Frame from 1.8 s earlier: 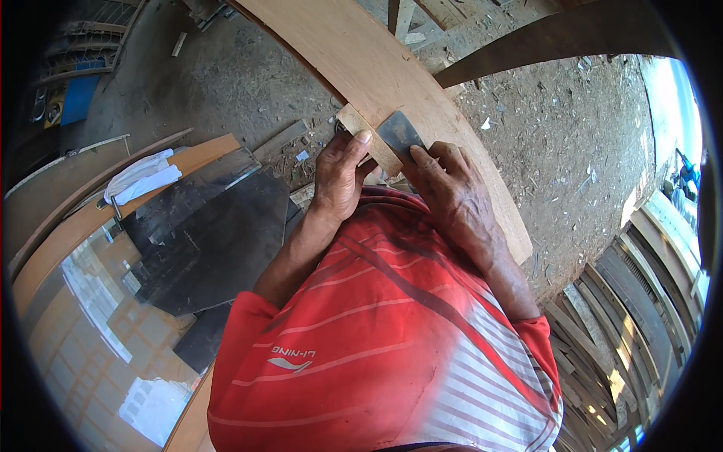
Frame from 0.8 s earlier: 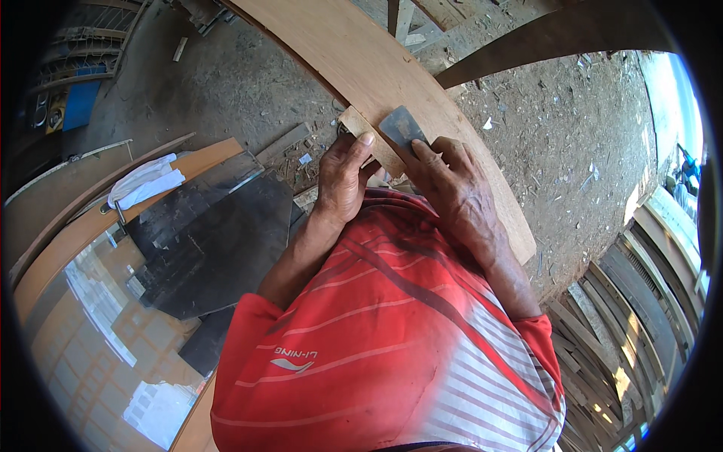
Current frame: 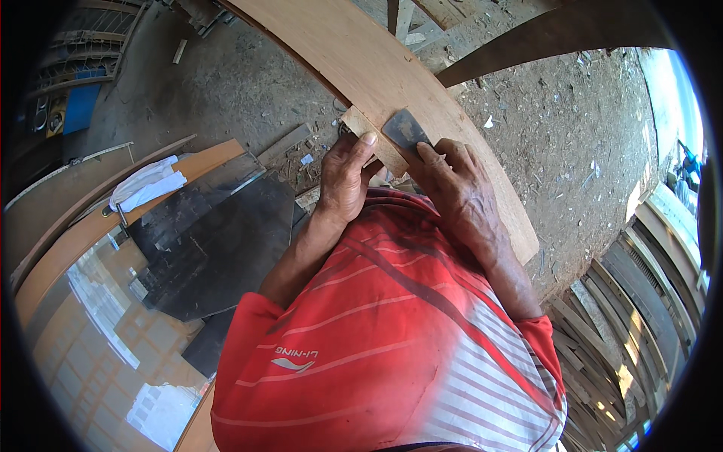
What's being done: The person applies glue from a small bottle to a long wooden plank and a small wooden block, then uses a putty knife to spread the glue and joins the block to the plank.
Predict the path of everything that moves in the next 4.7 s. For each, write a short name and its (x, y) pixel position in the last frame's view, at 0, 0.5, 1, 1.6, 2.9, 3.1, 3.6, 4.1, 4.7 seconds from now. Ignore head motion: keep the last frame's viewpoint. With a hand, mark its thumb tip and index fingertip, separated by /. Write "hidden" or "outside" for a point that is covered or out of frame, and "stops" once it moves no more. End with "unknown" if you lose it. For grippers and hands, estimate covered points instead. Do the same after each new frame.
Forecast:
metal putty knife: (410, 137) (407, 131) (407, 138) (469, 135) (469, 156) (465, 148) (437, 16) outside hidden
small wooden block: (375, 141) (375, 140) (375, 141) (375, 143) (369, 151) (370, 152) (380, 153) (384, 156) (394, 161)
left hand: (368, 137)/(378, 125) (369, 133)/(378, 126) (369, 133)/(377, 126) (368, 137)/(376, 121) (362, 146)/(368, 127) (364, 148)/(374, 133) (372, 149)/(378, 159) (380, 156)/(383, 162) (390, 160)/(394, 157)
right hand: (421, 176)/(422, 147) (416, 174)/(417, 145) (424, 179)/(420, 143) (475, 171)/(476, 143) (478, 184)/(481, 153) (477, 180)/(477, 146) (450, 37)/(443, 19) outside outside

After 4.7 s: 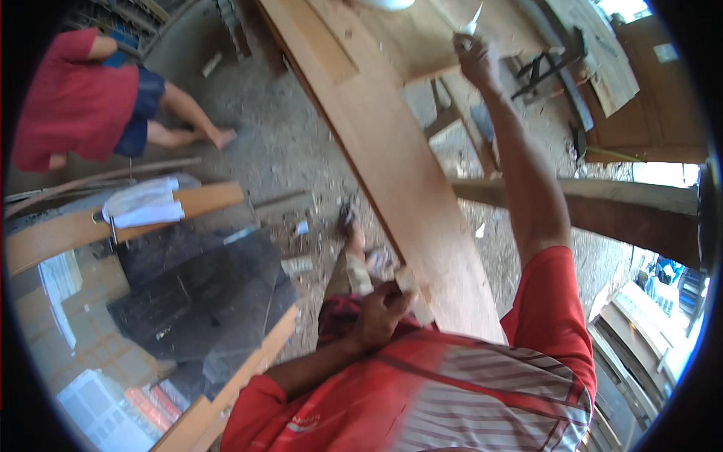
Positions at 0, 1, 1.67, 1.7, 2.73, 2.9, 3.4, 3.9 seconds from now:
small wooden block: (413, 295) (401, 280) (404, 281) (403, 281) (405, 281) (404, 281) (403, 279) (394, 275)
small white glue bottle: (469, 28) (479, 312) (462, 318) (462, 318) (458, 315) (459, 315) (458, 316) (465, 311)
left hand: (412, 295)/(412, 289) (395, 280)/(403, 263) (399, 281)/(408, 266) (400, 280)/(409, 266) (401, 280)/(407, 265) (402, 280)/(407, 263) (399, 279)/(407, 263) (391, 276)/(399, 256)
right hand: (453, 44)/(454, 36) (469, 316)/(474, 302) (453, 315)/(459, 307) (453, 315)/(459, 307) (449, 311)/(456, 303) (453, 312)/(458, 303) (450, 312)/(457, 304) (455, 308)/(456, 297)

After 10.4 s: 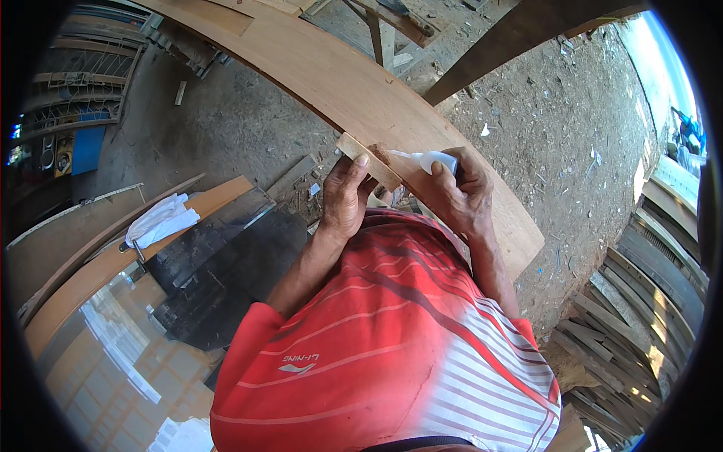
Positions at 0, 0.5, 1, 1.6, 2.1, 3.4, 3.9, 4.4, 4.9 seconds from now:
small white glue bottle: (434, 162) (439, 165) (441, 167) (441, 170) (441, 171) (432, 155) (432, 159) (455, 147) (465, 142)
right hand: (434, 165)/(436, 164) (439, 168)/(439, 166) (441, 170)/(443, 167) (443, 172)/(445, 170) (444, 173)/(444, 171) (433, 160)/(434, 157) (434, 164)/(433, 161) (458, 149)/(455, 147) (469, 143)/(464, 139)

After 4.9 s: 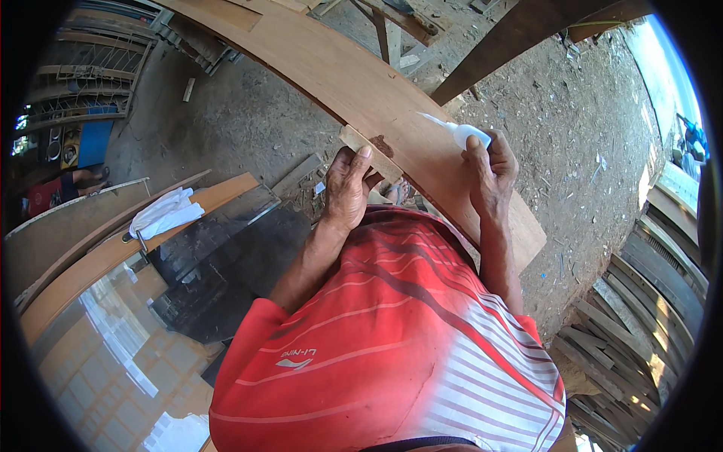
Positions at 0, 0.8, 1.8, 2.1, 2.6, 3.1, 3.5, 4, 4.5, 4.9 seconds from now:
small wooden block: (372, 154) (368, 158) (338, 147) (309, 80) outside outside outside stops
small white glue bottle: (468, 136) (471, 135) (496, 128) (513, 137) (522, 130) (513, 141) (514, 139) (482, 142) (482, 137) (477, 142)
left hand: (366, 150)/(370, 136) (357, 157)/(366, 141) (324, 149)/(332, 141) (298, 80)/(303, 75) outside outside (233, 34)/(218, 41) (281, 73)/(306, 66) (294, 57)/(308, 53) (296, 55)/(302, 53)
right hand: (471, 136)/(467, 134) (479, 135)/(472, 130) (502, 141)/(496, 128) (516, 150)/(513, 137) (517, 144)/(525, 134) (503, 148)/(519, 139) (505, 147)/(516, 140) (478, 152)/(486, 144) (482, 147)/(488, 135) (479, 153)/(483, 141)

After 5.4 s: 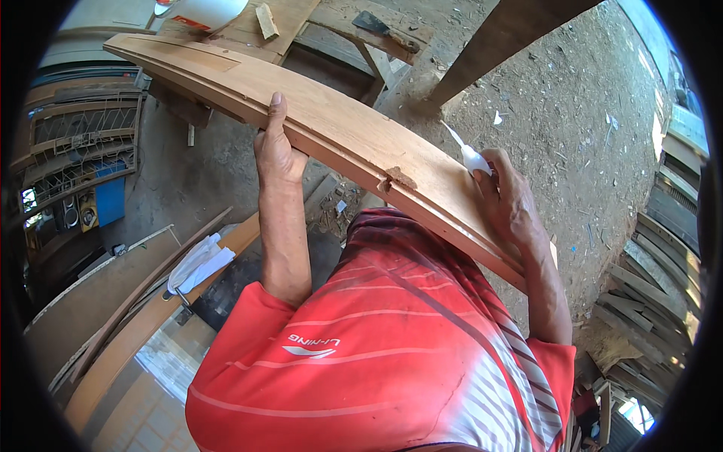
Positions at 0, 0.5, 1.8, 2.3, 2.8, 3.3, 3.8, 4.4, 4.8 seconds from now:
small wooden block: (267, 21) (267, 21) (267, 21) (267, 21) (267, 21) (272, 10) (278, 14) outside (413, 96)
small white glue bottle: (473, 160) (472, 152) (470, 169) (461, 135) (274, 33) (240, 33) stops
long curved wooden plank: (324, 124) (331, 115) (335, 138) (328, 124) (245, 75) (235, 67) (251, 81) (282, 94) (305, 107)
left hand: (277, 95)/(283, 92) (266, 94)/(277, 79) (268, 97)/(290, 91) (269, 101)/(293, 92) (286, 111)/(301, 99) (266, 117)/(279, 106) (259, 114)/(281, 113) (289, 146)/(307, 139) (317, 182)/(336, 163)
right hand: (478, 175)/(481, 161) (480, 164)/(482, 152) (478, 181)/(480, 166) (473, 156)/(470, 131) (285, 42)/(289, 33) (264, 41)/(267, 33) (278, 36)/(278, 14) (327, 11)/outside (409, 102)/(417, 72)

